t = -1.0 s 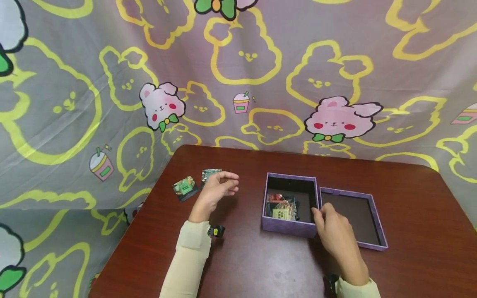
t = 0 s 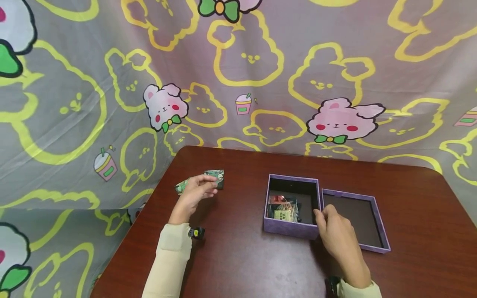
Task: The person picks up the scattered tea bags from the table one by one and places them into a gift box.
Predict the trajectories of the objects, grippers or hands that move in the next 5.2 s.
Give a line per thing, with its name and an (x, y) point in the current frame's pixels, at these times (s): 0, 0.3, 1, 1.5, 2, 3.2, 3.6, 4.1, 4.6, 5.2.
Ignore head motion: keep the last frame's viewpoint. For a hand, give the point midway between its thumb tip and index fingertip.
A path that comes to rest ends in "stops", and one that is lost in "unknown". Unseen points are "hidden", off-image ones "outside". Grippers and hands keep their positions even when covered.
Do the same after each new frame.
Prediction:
tea bag with light green label: (183, 187) (183, 187) (183, 187) (183, 187) (183, 187) (188, 188) (186, 188) (185, 189) (184, 183) (192, 173)
left hand: (216, 182) (207, 182) (192, 184) (186, 185) (179, 185) (182, 189) (181, 192) (176, 189) (172, 181) (179, 173)

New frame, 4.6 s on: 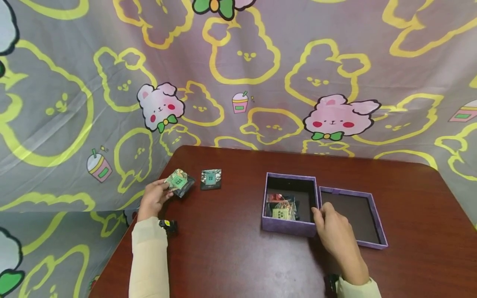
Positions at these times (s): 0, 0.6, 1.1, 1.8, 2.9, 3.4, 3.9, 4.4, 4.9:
tea bag with light green label: (180, 183) (188, 172) (196, 170) (211, 171) (220, 170) (228, 173) (234, 173) (237, 171) (241, 175)
left hand: (168, 181) (176, 173) (184, 169) (198, 168) (209, 166) (216, 168) (221, 167) (224, 166) (230, 168)

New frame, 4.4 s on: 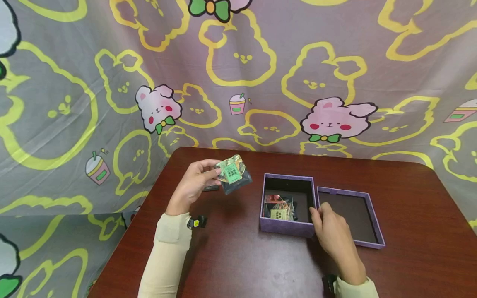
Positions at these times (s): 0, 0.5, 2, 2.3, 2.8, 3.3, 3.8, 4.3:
tea bag with light green label: (233, 174) (238, 177) (250, 179) (257, 179) (260, 181) (269, 181) (280, 186) (281, 191)
left hand: (222, 168) (227, 170) (240, 169) (246, 169) (251, 170) (259, 170) (270, 174) (273, 177)

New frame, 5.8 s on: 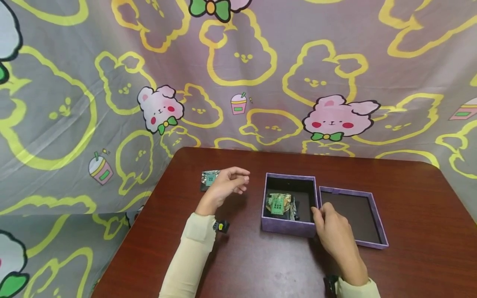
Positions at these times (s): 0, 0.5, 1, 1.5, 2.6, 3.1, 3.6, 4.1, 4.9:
left hand: (248, 177) (239, 175) (233, 176) (231, 177) (222, 176) (217, 176) (211, 178) (205, 181) (205, 188)

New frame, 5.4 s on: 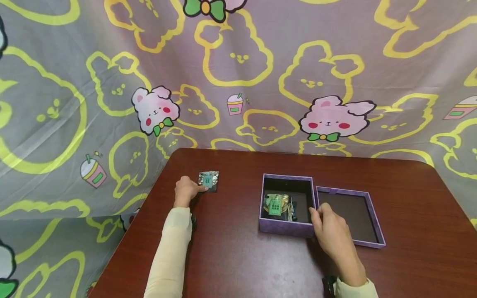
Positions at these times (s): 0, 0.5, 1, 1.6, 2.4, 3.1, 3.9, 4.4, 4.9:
tea bag with teal label: (208, 181) (207, 182) (201, 184) (201, 182) (214, 175) (215, 175) (217, 178) (225, 179) (233, 177)
left hand: (201, 189) (199, 188) (196, 185) (198, 182) (210, 176) (214, 176) (221, 176) (229, 177) (235, 176)

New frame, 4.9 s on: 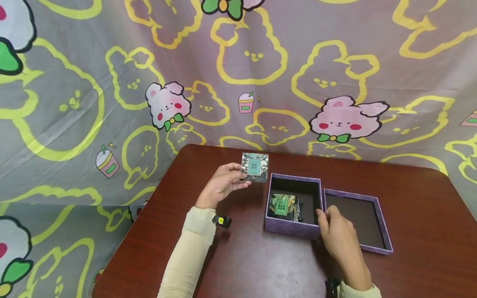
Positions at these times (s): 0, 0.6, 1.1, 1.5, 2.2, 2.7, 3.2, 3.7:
tea bag with teal label: (255, 167) (267, 167) (278, 169) (282, 174) (281, 184) (283, 190) (281, 198) (283, 203)
left hand: (244, 173) (256, 174) (266, 176) (270, 179) (270, 190) (271, 194) (274, 195) (277, 198)

